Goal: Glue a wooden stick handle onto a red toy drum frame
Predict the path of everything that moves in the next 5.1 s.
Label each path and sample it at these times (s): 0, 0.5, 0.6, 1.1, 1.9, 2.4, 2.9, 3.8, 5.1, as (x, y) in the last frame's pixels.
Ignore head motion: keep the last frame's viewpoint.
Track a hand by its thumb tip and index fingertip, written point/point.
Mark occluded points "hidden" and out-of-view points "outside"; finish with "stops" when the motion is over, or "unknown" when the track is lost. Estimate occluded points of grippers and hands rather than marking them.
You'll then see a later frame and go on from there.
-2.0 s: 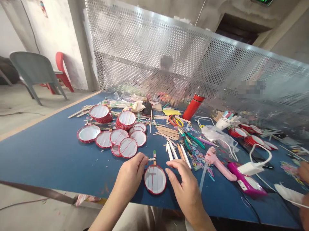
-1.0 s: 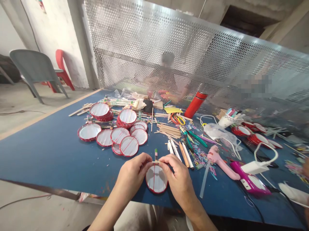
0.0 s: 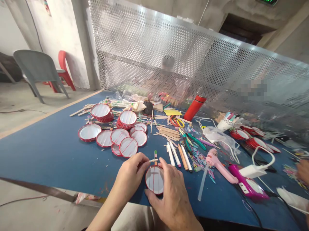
red toy drum with green-tipped wooden handle: (155, 180) (171, 183) (171, 189) (167, 200) (164, 197) (163, 197) (163, 197) (161, 197) (160, 193)
left hand: (148, 161)/(148, 166) (147, 163)/(149, 167) (148, 164)/(149, 168) (150, 163)/(149, 168) (150, 164)/(149, 169) (150, 164)/(149, 169) (150, 165)/(150, 168) (150, 164)/(149, 169) (121, 157)/(121, 178)
right hand: (152, 186)/(159, 160) (168, 190)/(178, 164) (169, 197)/(176, 168) (168, 212)/(168, 178) (167, 208)/(166, 175) (164, 208)/(165, 175) (164, 207)/(164, 174) (154, 214)/(164, 175) (195, 190)/(194, 201)

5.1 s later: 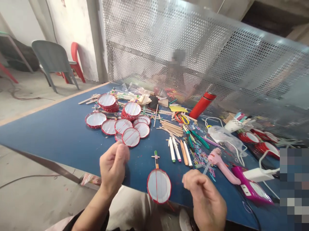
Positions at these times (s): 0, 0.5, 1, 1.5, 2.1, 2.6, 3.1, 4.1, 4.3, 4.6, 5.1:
left hand: (123, 143)/(122, 163) (129, 150)/(119, 169) (114, 141)/(113, 162) (93, 142)/(106, 164) (90, 149)/(108, 169) (92, 151)/(111, 171) (94, 151)/(111, 171) (95, 151)/(111, 170) (101, 149)/(113, 168) (137, 147)/(132, 164) (145, 149)/(140, 159)

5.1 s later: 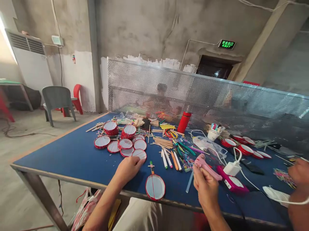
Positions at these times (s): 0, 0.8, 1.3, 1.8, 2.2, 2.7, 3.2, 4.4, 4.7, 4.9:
red-rimmed white toy drum frame: (139, 155) (137, 154) (136, 149) (115, 141) stops
left hand: (142, 159)/(139, 168) (134, 161)/(135, 161) (131, 154)/(129, 157) (114, 145)/(115, 148) (116, 145)/(113, 144) (133, 159)/(130, 164) (136, 166)/(140, 168) (144, 171)/(153, 165) (144, 171)/(151, 163) (144, 171)/(153, 165)
right hand: (194, 165)/(203, 182) (198, 167)/(205, 184) (197, 167)/(204, 184) (197, 168)/(204, 184) (196, 167)/(202, 184) (195, 167)/(203, 184) (193, 167)/(202, 183) (154, 172)/(154, 156) stops

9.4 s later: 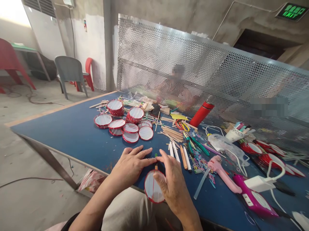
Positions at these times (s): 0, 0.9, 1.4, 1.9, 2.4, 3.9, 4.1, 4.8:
left hand: (145, 164)/(158, 160) (146, 164)/(159, 158) (146, 165)/(159, 158) (146, 164)/(156, 160) (146, 162)/(153, 158) (146, 164)/(156, 160) (145, 161)/(153, 155) (145, 162)/(155, 158)
right hand: (154, 174)/(160, 151) (154, 174)/(160, 150) (153, 175)/(160, 150) (153, 176)/(162, 150) (152, 176)/(161, 149) (156, 175)/(166, 148) (153, 175)/(161, 148) (156, 177)/(170, 147)

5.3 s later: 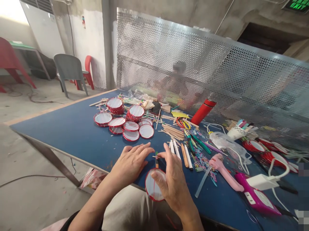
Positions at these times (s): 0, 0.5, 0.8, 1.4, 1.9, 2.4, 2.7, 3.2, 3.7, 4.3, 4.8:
left hand: (146, 158)/(154, 153) (146, 159)/(153, 152) (145, 159)/(155, 150) (146, 160)/(153, 151) (146, 156)/(151, 155) (146, 154)/(148, 158) (145, 153)/(148, 156) (149, 159)/(149, 161) (154, 200)/(155, 171) (154, 195)/(155, 171) (154, 196)/(154, 172)
right hand: (152, 174)/(166, 144) (152, 174)/(164, 144) (157, 176)/(171, 145) (153, 176)/(165, 145) (177, 197)/(182, 155) (150, 228)/(164, 167) (146, 221)/(163, 166) (146, 214)/(165, 166) (144, 215)/(163, 166) (146, 212)/(164, 166) (149, 208)/(167, 168)

